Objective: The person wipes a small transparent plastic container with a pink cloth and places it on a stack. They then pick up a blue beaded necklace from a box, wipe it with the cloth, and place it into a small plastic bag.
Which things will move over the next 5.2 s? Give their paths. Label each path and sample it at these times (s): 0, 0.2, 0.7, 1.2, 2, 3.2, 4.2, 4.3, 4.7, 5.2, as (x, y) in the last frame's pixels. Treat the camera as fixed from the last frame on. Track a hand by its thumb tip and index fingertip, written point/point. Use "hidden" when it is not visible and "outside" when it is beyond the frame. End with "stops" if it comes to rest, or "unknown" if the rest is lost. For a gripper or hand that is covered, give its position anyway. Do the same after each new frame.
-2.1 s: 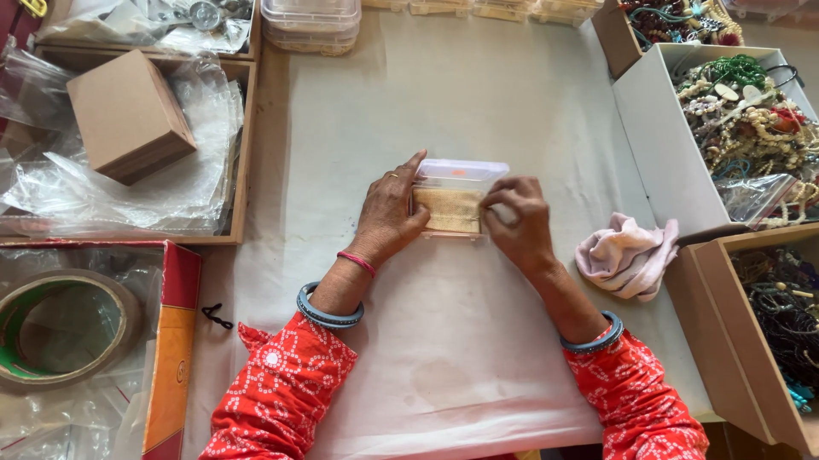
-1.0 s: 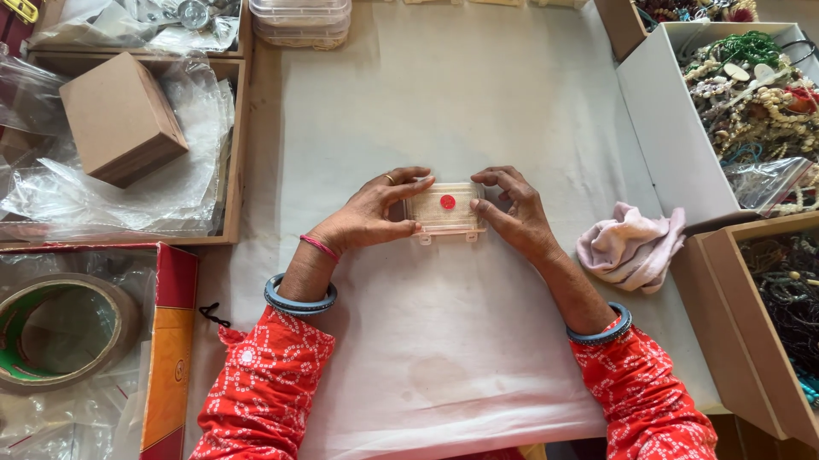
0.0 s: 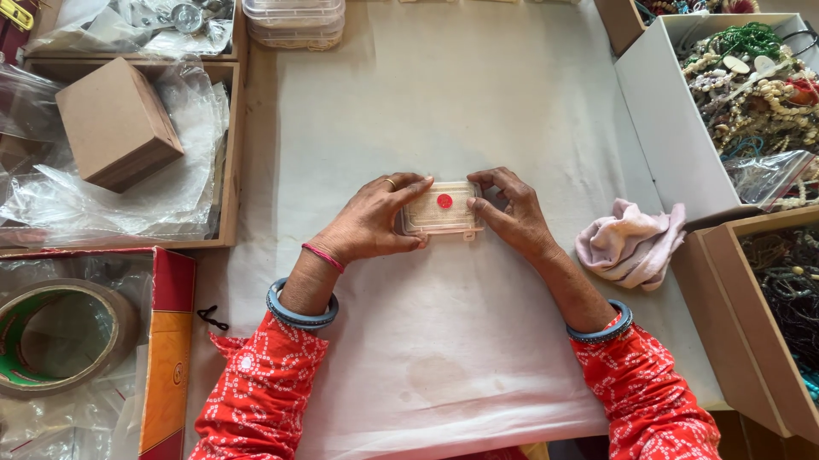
small clear plastic container with red sticker: (442, 208) (441, 208) (441, 206) (441, 191) (444, 187) (443, 99) outside outside outside outside
left hand: (421, 243)/(433, 178) (420, 242)/(433, 178) (417, 237)/(432, 175) (420, 224)/(417, 155) (422, 222)/(417, 155) (395, 191)/(369, 124) (391, 180)/(389, 144) (391, 181)/(390, 147) stops
right hand: (470, 202)/(469, 180) (470, 202)/(470, 180) (470, 202)/(470, 180) (475, 189)/(480, 177) (474, 193)/(478, 172) (486, 121)/(487, 111) outside outside outside (463, 110)/(469, 96)

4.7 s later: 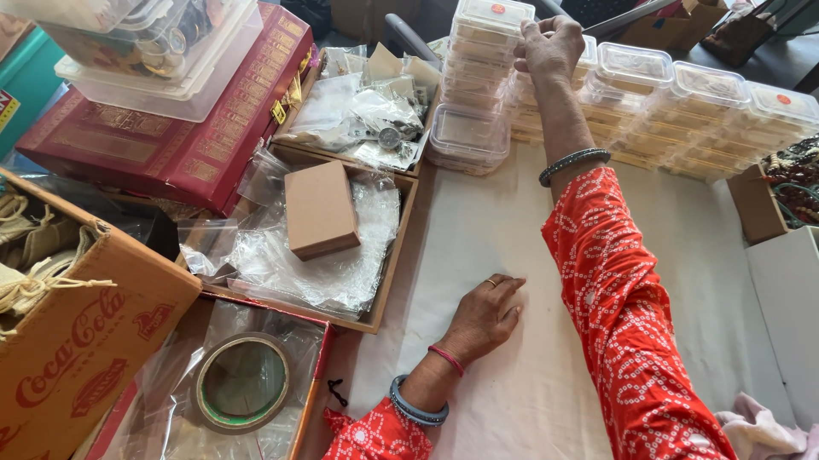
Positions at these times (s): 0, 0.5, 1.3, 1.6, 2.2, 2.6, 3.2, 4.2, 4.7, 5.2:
pink cloth: (764, 432) (764, 432) (730, 449) (727, 449) (580, 336) (600, 298) (740, 451) outside stops
left hand: (517, 310)/(522, 281) (515, 305)/(521, 280) (504, 339)/(514, 315) (503, 341)/(512, 319) (497, 315)/(488, 278) (486, 310)/(478, 276) (497, 327)/(499, 295) (491, 325)/(493, 306) (494, 326)/(496, 308) (499, 326)/(501, 309)
right hand: (527, 19)/(531, 30) (602, 265)/(608, 250) (708, 444)/(726, 410) (705, 442)/(714, 408) (546, 340)/(549, 320) (574, 300)/(572, 288) (709, 451)/(723, 437) outside outside outside

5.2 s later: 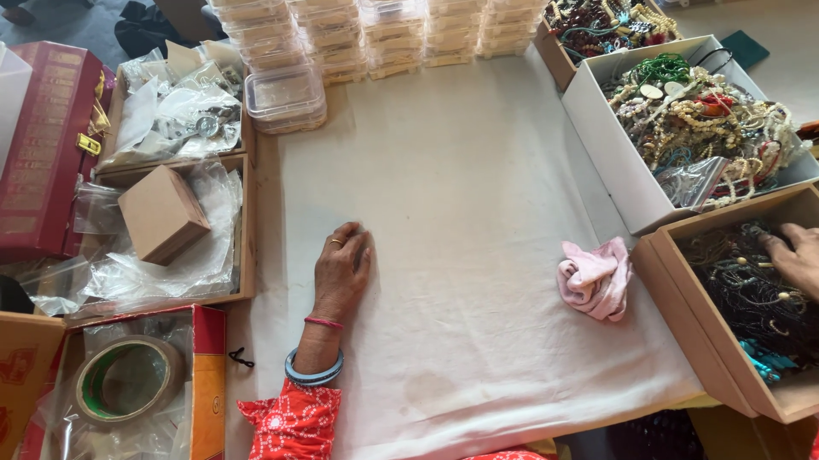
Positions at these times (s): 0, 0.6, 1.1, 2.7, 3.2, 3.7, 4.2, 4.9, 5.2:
blue beaded necklace: hidden hidden (799, 230) outside (742, 262) (727, 266) outside (749, 218) (668, 248)
red and white beaded cord: hidden hidden hidden (779, 247) (784, 242) (789, 236) (795, 229) (755, 247) (733, 257)
left hand: (367, 249)/(365, 234) (366, 250)/(365, 236) (365, 249)/(364, 234) (365, 250)/(365, 236) (366, 250)/(365, 234) (366, 250)/(365, 234) (365, 251)/(364, 235) (556, 281)/(550, 225) (684, 266)/(679, 233)
right hand: (761, 233)/(780, 229) (767, 234)/(774, 232) (793, 205)/(796, 206) outside (789, 260)/(790, 245) (728, 270)/(741, 262) outside (773, 195)/(771, 183) (683, 241)/(678, 218)

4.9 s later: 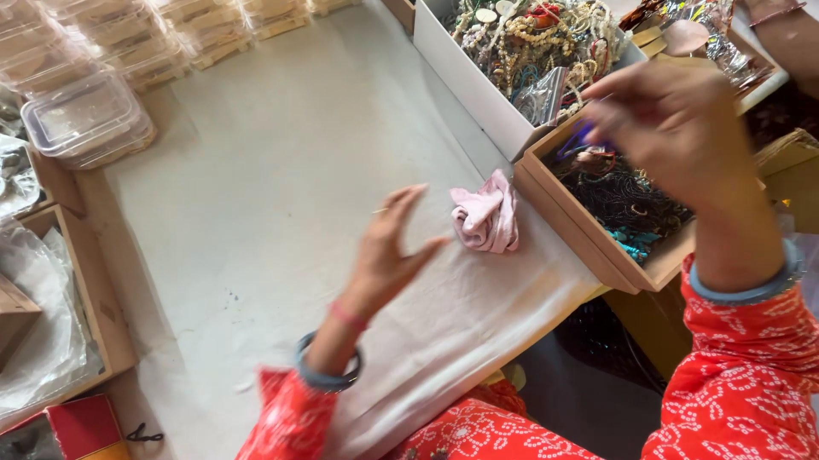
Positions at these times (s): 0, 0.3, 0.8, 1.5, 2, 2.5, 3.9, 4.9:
pink cloth: (486, 215) (486, 215) (486, 215) (486, 215) (486, 215) (486, 215) (472, 217) (443, 186)
blue beaded necklace: (582, 132) (531, 177) (492, 168) (493, 167) (491, 166) (459, 148) (348, 262) (342, 277)
red and white beaded cord: (599, 156) (578, 173) (549, 167) (544, 168) (546, 178) (554, 176) (546, 191) (546, 191)
left hand: (445, 240)/(422, 187) (553, 188)/(544, 157) (499, 143)/(519, 141) (503, 139)/(521, 138) (499, 142)/(518, 146) (463, 118)/(491, 117) (329, 262)/(320, 268) (322, 267)/(316, 256)
right hand: (595, 104)/(592, 92) (536, 170)/(526, 149) (565, 167)/(565, 151) (545, 171)/(551, 151) (553, 170)/(554, 160) (569, 163)/(567, 146) (464, 228)/(462, 199) (336, 261)/(331, 252)

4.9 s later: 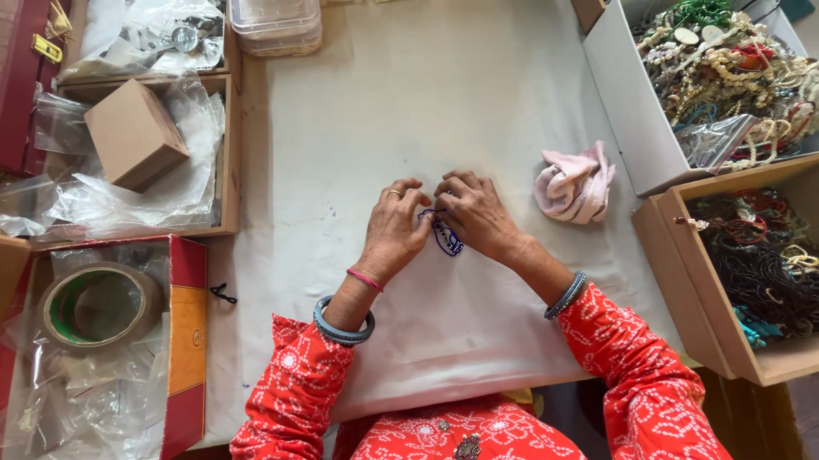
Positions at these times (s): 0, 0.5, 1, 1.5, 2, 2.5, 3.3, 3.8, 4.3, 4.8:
pink cloth: (573, 184) (573, 184) (560, 182) (449, 188) (508, 174) (405, 217) (398, 204) (504, 163) (476, 181) (410, 208)
blue beaded necklace: (444, 231) (468, 202) (494, 160) (415, 216) (440, 208) (473, 197) (472, 195) (439, 202) (429, 206) (466, 188)
left hand: (428, 215)/(425, 204) (465, 186)/(457, 185) (480, 143)/(477, 136) (396, 224)/(391, 219) (389, 228)/(385, 226) (386, 228)/(384, 217) (388, 229)/(388, 225) (397, 232)/(393, 231) (390, 232)/(390, 229) (388, 232)/(391, 221)
right hand: (440, 216)/(440, 205) (493, 197)/(501, 175) (551, 201)/(561, 159) (441, 203)/(453, 173) (504, 197)/(506, 171) (412, 252)/(396, 224) (405, 238)/(394, 211) (495, 187)/(500, 164) (482, 207)/(477, 187) (415, 246)/(406, 218)

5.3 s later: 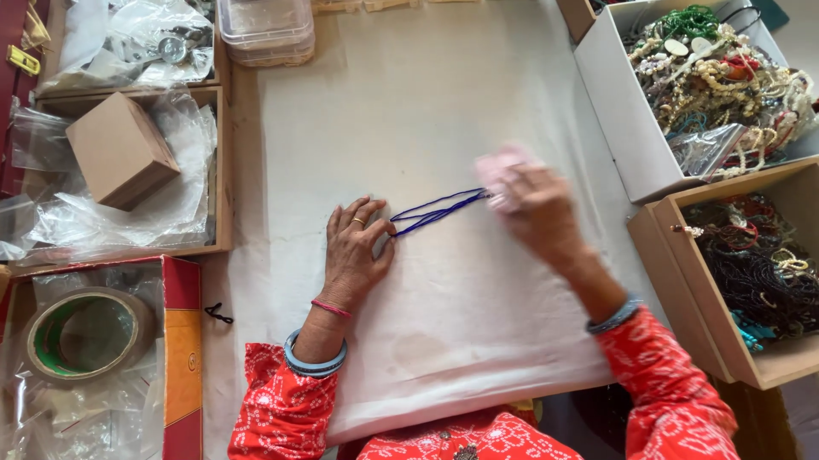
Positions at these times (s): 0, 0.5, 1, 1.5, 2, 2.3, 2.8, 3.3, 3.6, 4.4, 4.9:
pink cloth: (504, 178) (526, 165) (549, 160) (552, 156) (554, 159) (553, 159) (552, 158) (458, 212) (431, 184) (472, 133) (508, 157)
blue beaded necklace: (438, 212) (444, 209) (443, 206) (447, 206) (535, 165) (472, 190) (442, 186) (434, 208) (438, 225) (443, 208) (433, 214)
left hand: (389, 241)/(391, 237) (392, 240)/(390, 237) (390, 235)/(388, 227) (395, 225)/(394, 220) (541, 128)/(546, 115) (433, 142)/(432, 127) (499, 261)/(502, 217) (445, 283)/(447, 264) (439, 283)/(443, 267) (440, 282)/(446, 265) (438, 157)/(432, 147)
right hand: (497, 195)/(501, 175) (518, 196)/(518, 176) (553, 171)/(561, 144) (530, 186)/(553, 141) (535, 186)/(555, 145) (535, 185)/(552, 146) (544, 180)/(556, 145) (472, 231)/(463, 216) (447, 199)/(423, 194) (475, 148)/(472, 133) (498, 184)/(506, 159)

